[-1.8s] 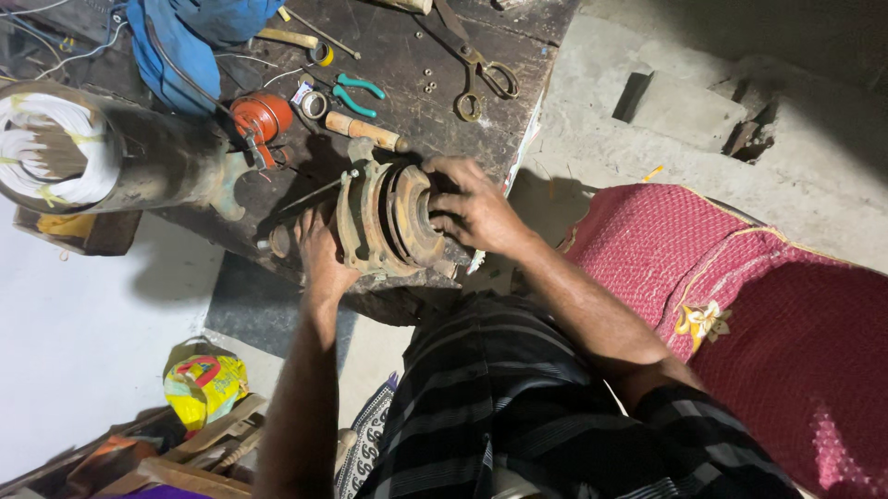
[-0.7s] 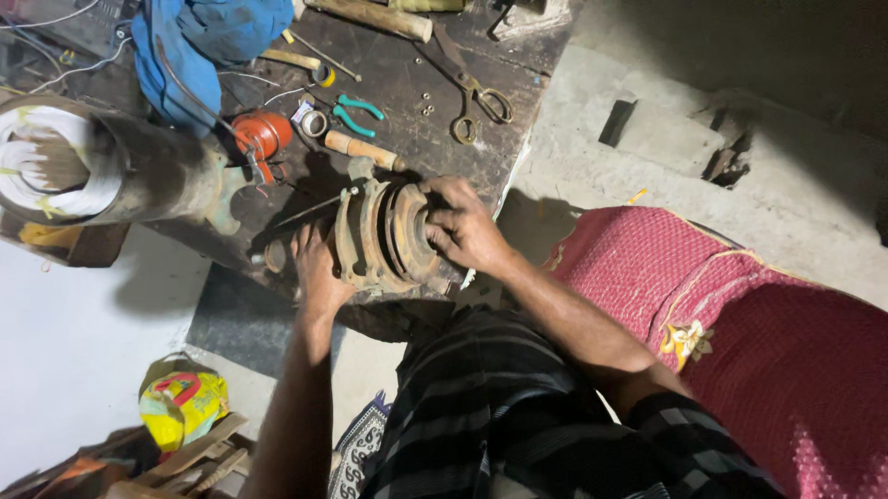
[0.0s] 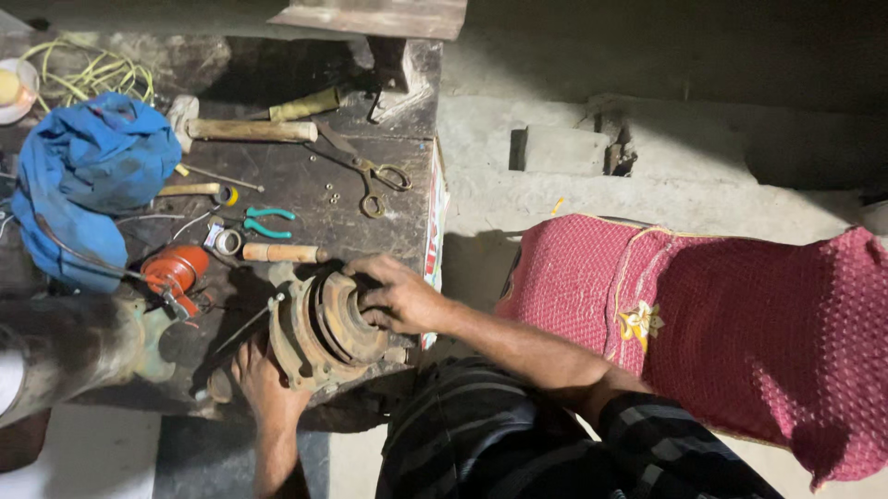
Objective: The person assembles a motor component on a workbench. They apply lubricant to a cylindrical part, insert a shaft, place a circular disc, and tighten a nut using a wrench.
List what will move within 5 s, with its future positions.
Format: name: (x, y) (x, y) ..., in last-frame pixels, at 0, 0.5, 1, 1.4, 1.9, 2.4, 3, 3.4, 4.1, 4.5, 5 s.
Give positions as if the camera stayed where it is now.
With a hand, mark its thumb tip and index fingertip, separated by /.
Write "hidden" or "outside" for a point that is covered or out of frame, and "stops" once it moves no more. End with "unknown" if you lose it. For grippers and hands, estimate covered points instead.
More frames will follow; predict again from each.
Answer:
blue cloth: (90, 173) (90, 173) (90, 173) (90, 173) (90, 173) (90, 173) (90, 173) (90, 173) (109, 163) outside outside
left hand: (314, 350)/(282, 321) (314, 347)/(280, 320) (313, 345)/(281, 317) (308, 343)/(282, 322) (319, 371)/(287, 325) (312, 349)/(284, 321) outside outside (119, 178)/(76, 118) outside outside
right hand: (367, 325)/(367, 308) (357, 313)/(360, 298) (362, 313)/(360, 298) (369, 321)/(365, 305) (367, 311)/(361, 305) (370, 304)/(367, 297) (314, 303)/(310, 287) (306, 297)/(303, 278) (337, 295)/(348, 275) (327, 295)/(339, 275) (333, 291)/(346, 268)

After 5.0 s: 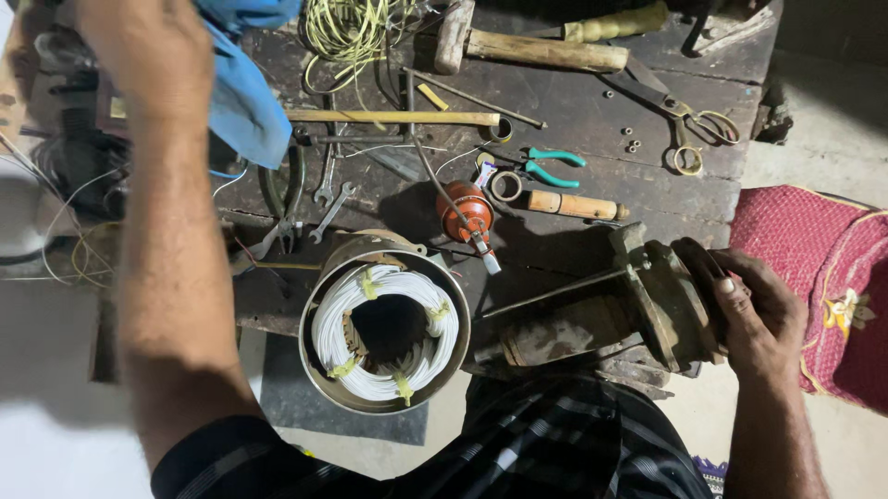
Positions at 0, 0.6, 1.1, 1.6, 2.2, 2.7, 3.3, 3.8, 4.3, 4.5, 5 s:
rusty motor rotor assembly with impeller disc: (647, 305) (649, 309) (644, 309) (658, 296) (696, 385) (698, 365) (641, 313) (686, 317) (707, 319) (707, 318) (650, 327)
blue cloth: (239, 76) (222, 108) stops
silver open-ended wrench: (330, 164) hidden hidden (293, 182) (732, 454) (770, 346) (725, 291) (736, 295) (735, 300) (726, 301) (728, 316)
left hand: outside/(183, 1) (333, 176)/(328, 159) (349, 172)/(308, 139) (280, 221)/(258, 156) outside/(724, 497) (639, 408)/(628, 377) (620, 344)/(599, 319) (655, 351)/(646, 292) (665, 347)/(664, 308) (671, 350)/(661, 306) (621, 337)/(605, 305)
right hand: (725, 284)/(724, 258) (727, 293)/(724, 275) (718, 290)/(718, 266) (749, 266)/(739, 248) (756, 486)/(766, 456) (776, 338)/(770, 352) (727, 289)/(729, 292) (738, 292)/(732, 283) (736, 300)/(727, 294) (728, 301)/(720, 295) (728, 323)/(719, 316)

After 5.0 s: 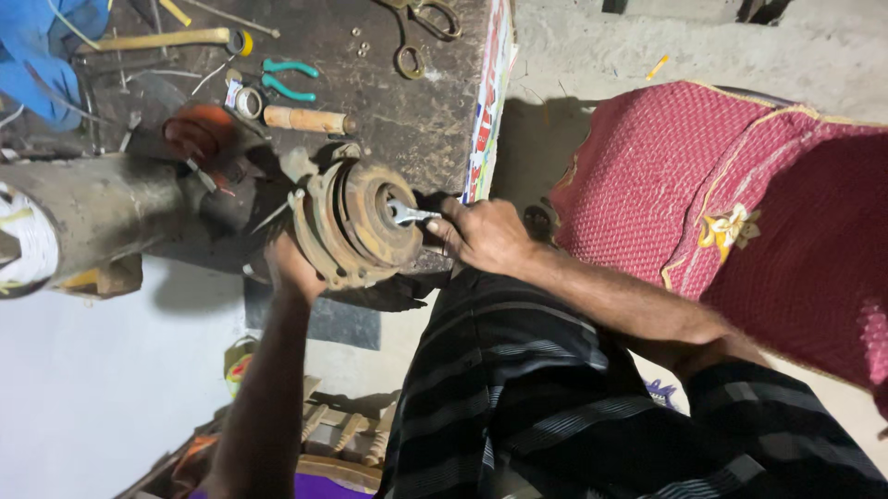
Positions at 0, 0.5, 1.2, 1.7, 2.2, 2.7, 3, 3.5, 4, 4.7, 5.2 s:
silver open-ended wrench: (433, 216) (437, 203) (441, 203) (437, 209) (439, 210) (443, 208) (441, 222) (439, 224) (444, 230) (456, 218) (455, 230)
left hand: (345, 237)/(321, 204) (342, 241)/(318, 205) (336, 241)/(316, 210) (339, 259)/(348, 221) (344, 248)/(333, 207) (344, 253)/(338, 210) (346, 253)/(339, 211) (346, 253)/(334, 214) (356, 250)/(329, 210) (338, 248)/(322, 215) (334, 263)/(337, 219)
right hand: (433, 223)/(449, 217) (437, 211)/(455, 204) (440, 212)/(462, 208) (435, 221)/(451, 208) (436, 220)/(453, 209) (441, 219)/(459, 205) (436, 232)/(454, 224) (434, 233)/(451, 225) (439, 236)/(458, 240) (451, 230)/(468, 226) (464, 240)/(469, 242)

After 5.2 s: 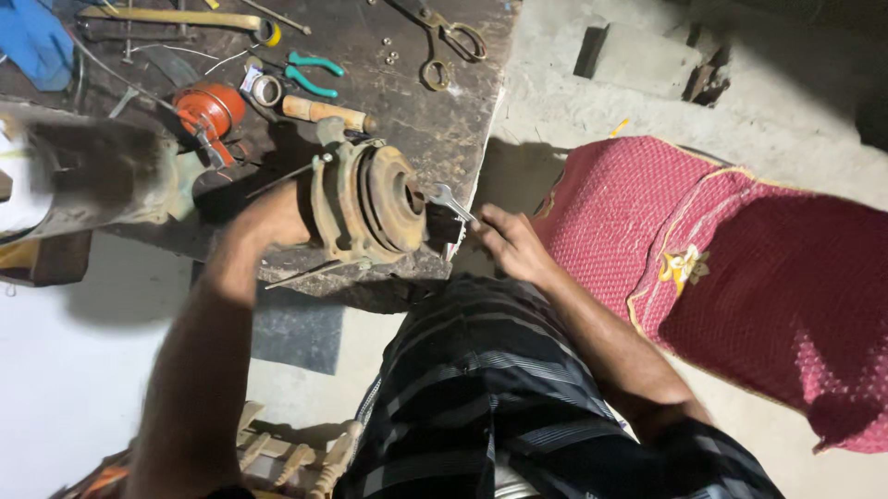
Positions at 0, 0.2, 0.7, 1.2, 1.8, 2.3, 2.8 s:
rusty motor rotor assembly with impeller disc: (341, 202) (352, 205) (355, 205) (361, 205) (359, 205) (388, 210) (387, 207)
silver open-ended wrench: (468, 216) (463, 215) (452, 207) (455, 213) (452, 212) (471, 213) (473, 215)
left hand: (339, 236)/(349, 194) (353, 240)/(334, 188) (359, 226)/(348, 185) (362, 229)/(353, 186) (352, 223)/(338, 180) (353, 216)/(351, 180) (360, 238)/(350, 185)
right hand: (476, 225)/(478, 230) (468, 222)/(472, 226) (464, 212)/(466, 214) (461, 219)/(468, 224) (450, 215)/(463, 223) (471, 217)/(481, 215) (476, 216)/(483, 217)

